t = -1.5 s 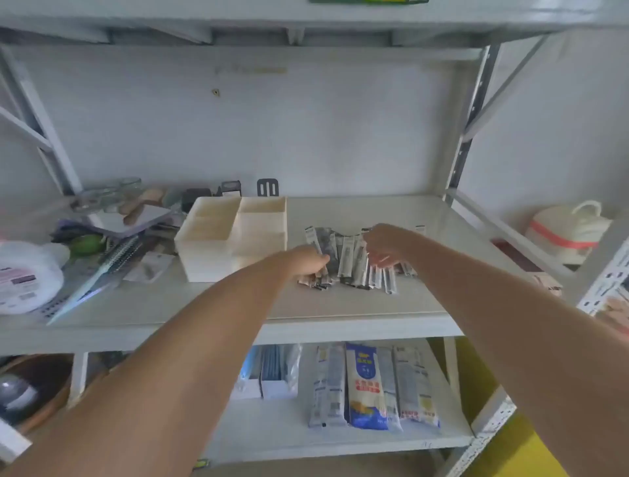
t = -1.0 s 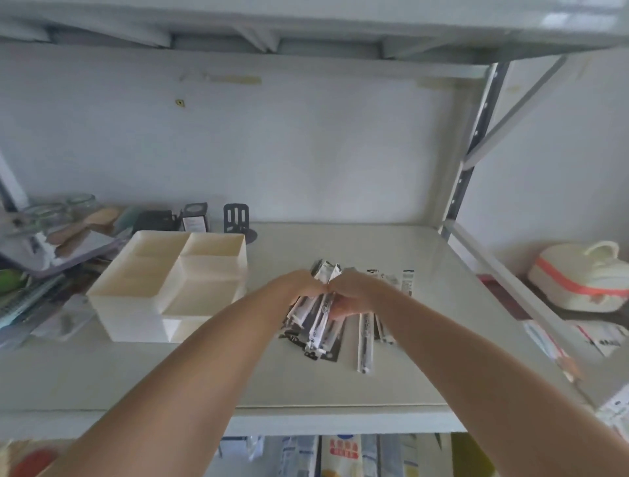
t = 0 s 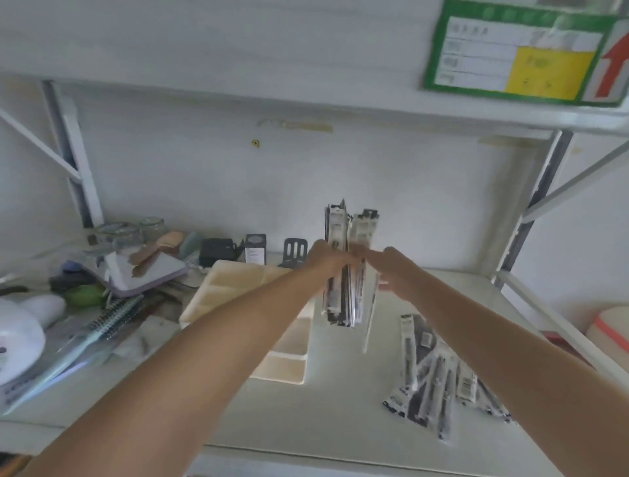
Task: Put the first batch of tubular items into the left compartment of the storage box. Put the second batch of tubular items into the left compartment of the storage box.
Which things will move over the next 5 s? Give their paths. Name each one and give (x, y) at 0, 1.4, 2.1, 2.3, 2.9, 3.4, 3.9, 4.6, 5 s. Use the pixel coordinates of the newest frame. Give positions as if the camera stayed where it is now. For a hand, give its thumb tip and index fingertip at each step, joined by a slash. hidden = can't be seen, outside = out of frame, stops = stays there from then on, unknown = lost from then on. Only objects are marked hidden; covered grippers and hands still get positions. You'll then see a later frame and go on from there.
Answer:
first bundle of packaged pen refills: (348, 266) (225, 233) (239, 262) (232, 256) stops
second bundle of packaged pen refills: (425, 379) (425, 379) (425, 379) (425, 379) (425, 379) (425, 379) (432, 373) (439, 368) (421, 313)
left hand: (360, 259)/(345, 255) (241, 238)/(246, 233) (240, 259)/(241, 232) (239, 185)/(240, 173) (392, 241)/(395, 235) (394, 345)/(376, 332) (433, 337)/(402, 333) (447, 359)/(411, 340) (440, 306)/(420, 304)
right hand: (348, 243)/(367, 256) (230, 260)/(239, 267) (247, 289)/(266, 263) (280, 259)/(304, 239) (389, 350)/(382, 349) (458, 344)/(470, 358) (448, 340)/(445, 344) (453, 344)/(439, 333) (425, 297)/(417, 286)

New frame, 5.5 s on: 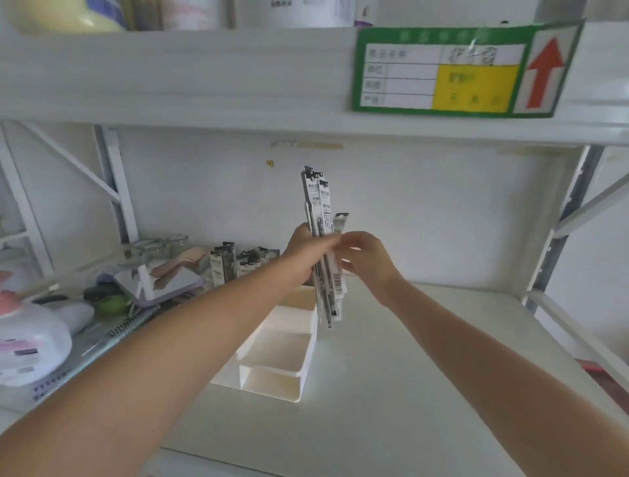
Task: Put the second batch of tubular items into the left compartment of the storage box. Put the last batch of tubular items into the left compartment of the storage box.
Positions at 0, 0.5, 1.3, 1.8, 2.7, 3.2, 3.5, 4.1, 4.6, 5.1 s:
second bundle of packaged pen refills: (322, 246) (291, 238) (274, 249) (282, 257) (275, 269) stops
third bundle of packaged pen refills: (503, 404) (503, 404) (503, 404) (503, 404) (503, 404) (503, 404) (507, 395) (514, 379) (354, 257) (238, 257)
left hand: (340, 239)/(336, 235) (318, 255)/(308, 241) (298, 258)/(292, 265) (307, 282)/(305, 265) (370, 236)/(376, 226) (491, 364)/(496, 373) unknown
right hand: (334, 253)/(331, 247) (299, 266)/(301, 262) (292, 273)/(289, 265) (291, 291)/(295, 284) (367, 298)/(393, 288) (503, 389)/(527, 389) unknown

